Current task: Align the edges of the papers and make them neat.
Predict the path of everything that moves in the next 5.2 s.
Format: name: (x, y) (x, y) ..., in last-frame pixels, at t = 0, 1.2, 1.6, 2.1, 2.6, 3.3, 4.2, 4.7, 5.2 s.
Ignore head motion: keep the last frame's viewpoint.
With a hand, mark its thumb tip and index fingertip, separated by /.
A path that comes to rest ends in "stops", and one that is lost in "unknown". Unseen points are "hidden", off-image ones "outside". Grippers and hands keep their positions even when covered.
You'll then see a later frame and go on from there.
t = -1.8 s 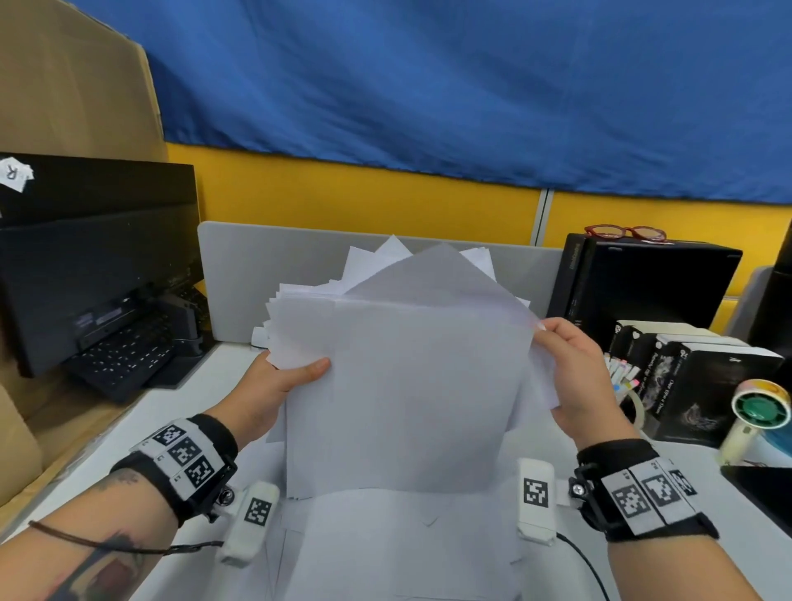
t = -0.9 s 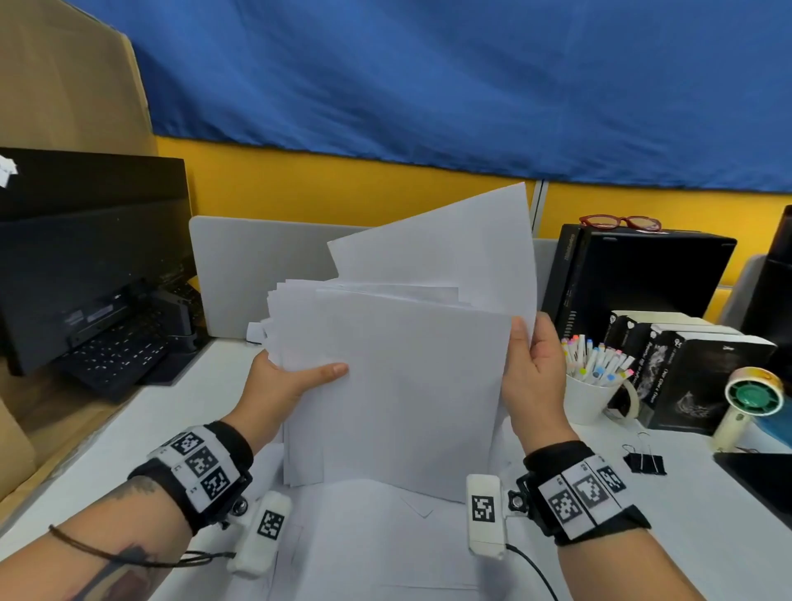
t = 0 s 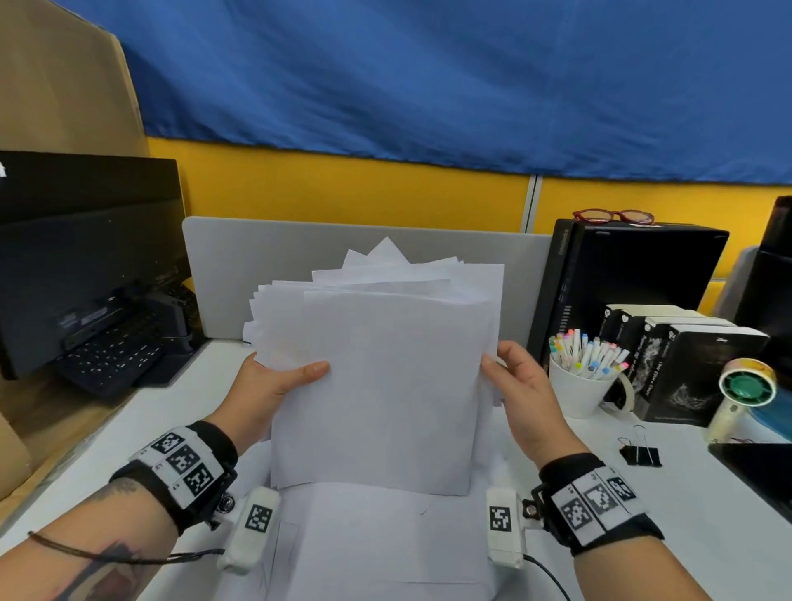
stack of white paper sheets: (377, 378) (394, 378) (388, 367) (396, 379) (352, 340) (395, 346) (399, 383) (404, 389) (400, 378)
left hand: (328, 372)/(319, 337) (342, 405)/(340, 364) (343, 391)/(336, 359) (346, 381)/(345, 337) (307, 346)/(322, 338) (312, 375)/(301, 344) (286, 296)/(294, 281) (456, 290)/(458, 262) (344, 224)/(343, 231)
right hand: (482, 354)/(482, 351) (489, 316)/(501, 304) (456, 389)/(462, 361) (460, 351)/(480, 322) (438, 364)/(463, 323) (473, 351)/(484, 320) (462, 387)/(467, 363) (457, 387)/(465, 360) (465, 386)/(464, 362)

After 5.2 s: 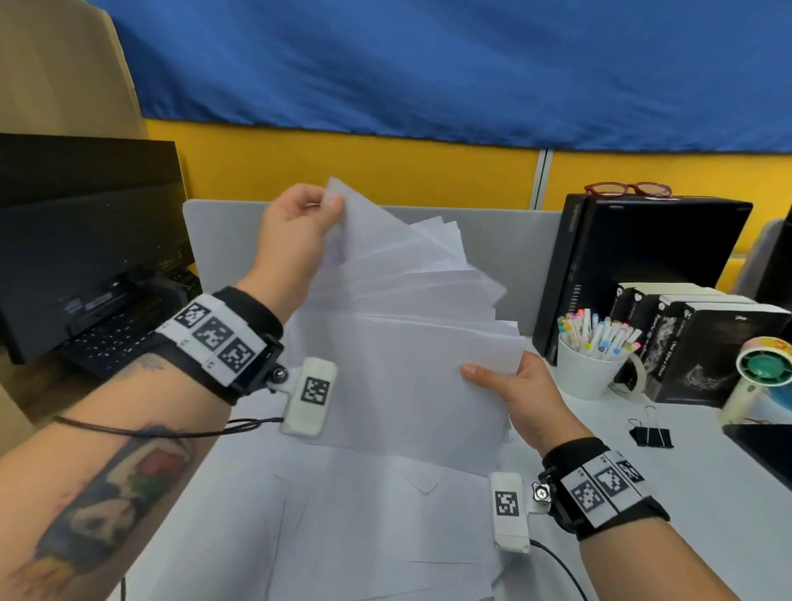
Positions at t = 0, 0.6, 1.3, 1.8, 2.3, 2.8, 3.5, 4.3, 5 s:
stack of white paper sheets: (402, 359) (399, 366) (399, 366) (392, 362) (386, 359) (388, 351) (399, 369) (394, 343) (399, 360)
left hand: (341, 200)/(340, 207) (287, 297)/(289, 286) (395, 268)/(382, 244) (318, 226)/(318, 227) (247, 273)/(256, 281) (241, 325)/(306, 324) (335, 397)/(332, 347) (334, 341)/(320, 306) (334, 329)/(341, 276)
right hand: (468, 367)/(468, 343) (475, 374)/(471, 345) (471, 375)/(467, 346) (471, 373)/(469, 346) (471, 373)/(468, 351) (474, 361)/(479, 345) (469, 384)/(469, 349) (463, 348)/(470, 320) (459, 328)/(466, 278)

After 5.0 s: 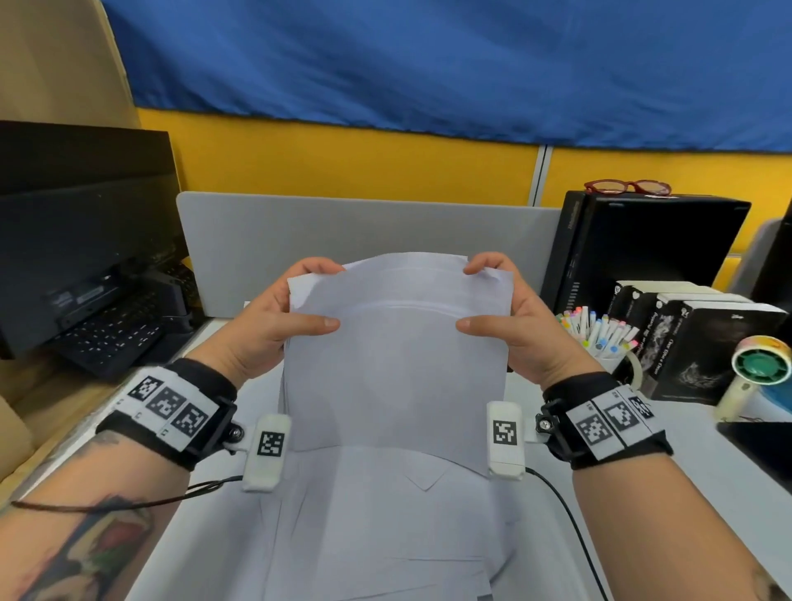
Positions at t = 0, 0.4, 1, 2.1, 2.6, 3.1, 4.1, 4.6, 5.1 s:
stack of white paper sheets: (398, 357) (400, 358) (401, 351) (405, 356) (394, 364) (384, 344) (403, 357) (410, 357) (406, 363)
left hand: (333, 325)/(341, 272) (326, 312)/(340, 278) (264, 330)/(282, 306) (351, 348)/(346, 323) (348, 371)/(348, 346) (342, 381)/(345, 354) (328, 364)/(339, 348) (355, 368)/(353, 332) (344, 332)/(357, 248)
right hand: (460, 325)/(467, 275) (478, 308)/(498, 281) (491, 298)/(509, 267) (469, 351)/(477, 326) (457, 252)/(465, 207) (394, 203)/(388, 209) (529, 274)/(525, 275) (478, 353)/(490, 320) (480, 342)/(477, 254)

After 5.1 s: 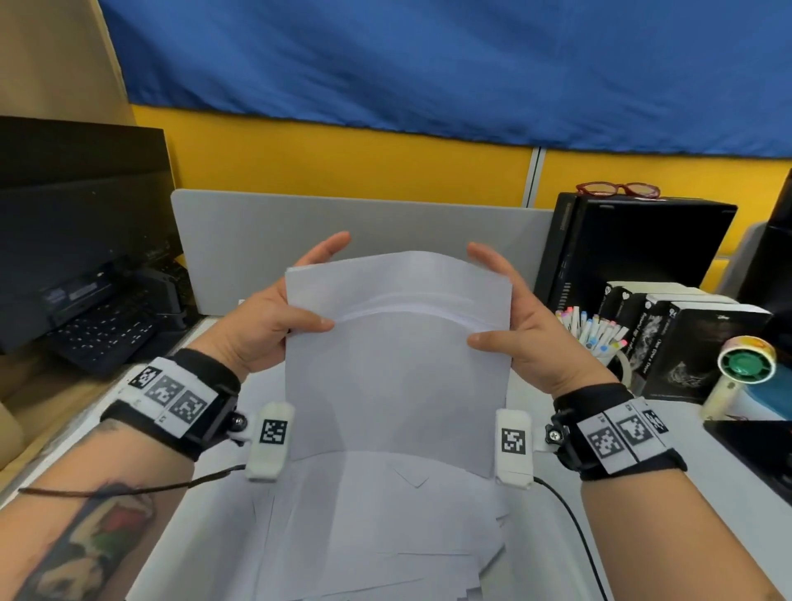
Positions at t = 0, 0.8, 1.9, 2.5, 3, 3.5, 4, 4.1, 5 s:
stack of white paper sheets: (398, 359) (385, 363) (341, 363) (337, 438) (323, 439) (309, 436) (303, 443) (302, 440) (314, 443)
loose pile of white paper sheets: (384, 523) (384, 523) (384, 523) (384, 523) (384, 523) (384, 523) (362, 553) (367, 546) (359, 568)
left hand: (338, 329)/(351, 246) (383, 341)/(384, 318) (315, 373)/(326, 362) (286, 445)/(291, 434) (269, 411)/(257, 403) (267, 441)/(269, 407) (263, 452)/(259, 411) (260, 447)/(255, 406) (258, 449)/(243, 427)
right hand: (472, 340)/(469, 253) (427, 315)/(414, 296) (386, 390)/(389, 367) (429, 391)/(465, 369) (442, 321)/(442, 313) (428, 407)/(443, 415) (422, 449)/(425, 440) (451, 412)/(441, 406) (436, 418)/(472, 407)

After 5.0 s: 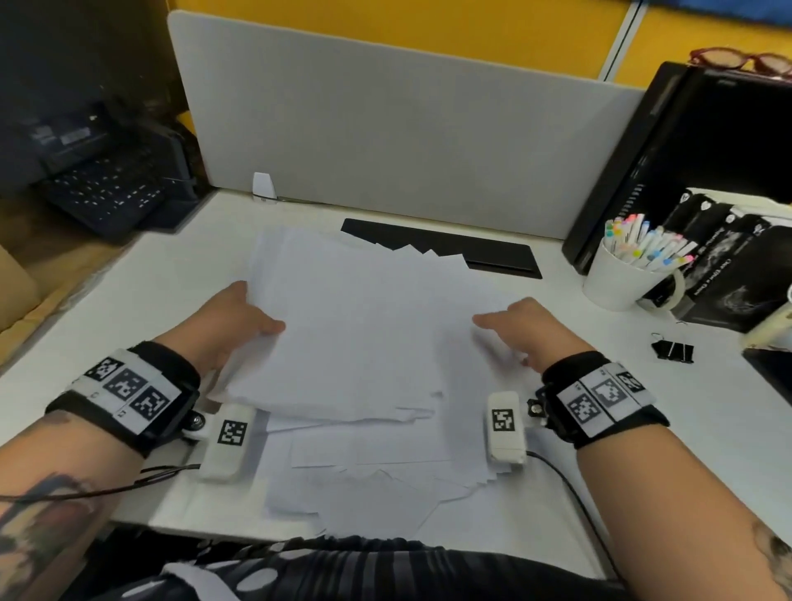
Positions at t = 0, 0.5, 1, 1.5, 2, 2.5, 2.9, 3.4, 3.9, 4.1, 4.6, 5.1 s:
stack of white paper sheets: (340, 328) (313, 315) (317, 315) (317, 315) (314, 315) (321, 316) (316, 320) (310, 323) (307, 330) (306, 334) (317, 324) (328, 330)
loose pile of white paper sheets: (402, 444) (389, 420) (372, 425) (366, 423) (379, 413) (386, 420) (389, 421) (375, 448) stops
left hand: (284, 328)/(267, 305) (257, 315)/(224, 306) (258, 319)/(222, 306) (265, 317)/(231, 306) (263, 314)/(226, 307) (263, 319)/(232, 303) (268, 323)/(238, 306) (248, 311)/(253, 308) (243, 279)/(261, 302) (286, 279)/(287, 301) (292, 322)/(280, 309) (275, 327)/(271, 310)
right hand: (472, 316)/(508, 310) (444, 339)/(477, 341) (439, 340)/(451, 322) (436, 350)/(440, 345) (458, 324)/(481, 280) (464, 342)/(479, 313) (468, 317)/(467, 326) (464, 279)/(457, 254) (421, 311)/(415, 293) (373, 339)/(363, 324) (397, 320)/(380, 314) (433, 309)/(457, 288)

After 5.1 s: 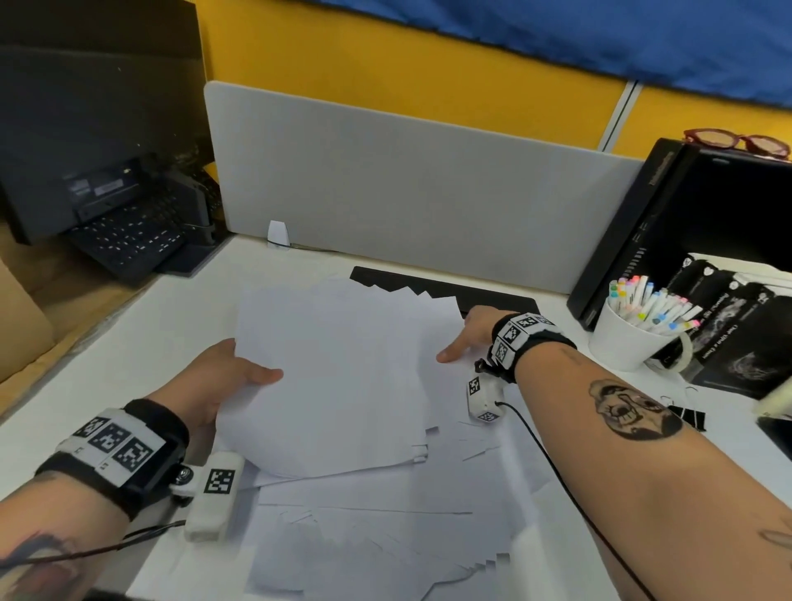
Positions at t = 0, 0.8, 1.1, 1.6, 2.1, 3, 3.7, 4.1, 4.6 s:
stack of white paper sheets: (332, 382) (331, 380) (328, 381) (331, 379) (321, 384) (369, 301) (445, 295) (453, 285) (443, 309)
loose pile of white paper sheets: (396, 506) (389, 504) (386, 510) (374, 523) stops
left hand: (279, 378)/(277, 359) (280, 378)/(274, 360) (281, 379)/(276, 360) (270, 357)/(268, 359) (274, 326)/(282, 342) (295, 306)/(296, 252) (383, 255)/(368, 212) (372, 235)/(368, 203) (384, 235)/(366, 211)
right hand: (438, 364)/(462, 342) (444, 367)/(468, 337) (449, 359)/(459, 308) (513, 236)/(522, 218) (390, 432)/(335, 418) (435, 320)/(436, 281) (535, 295)/(536, 260) (538, 282)/(542, 254) (547, 288)/(548, 281)

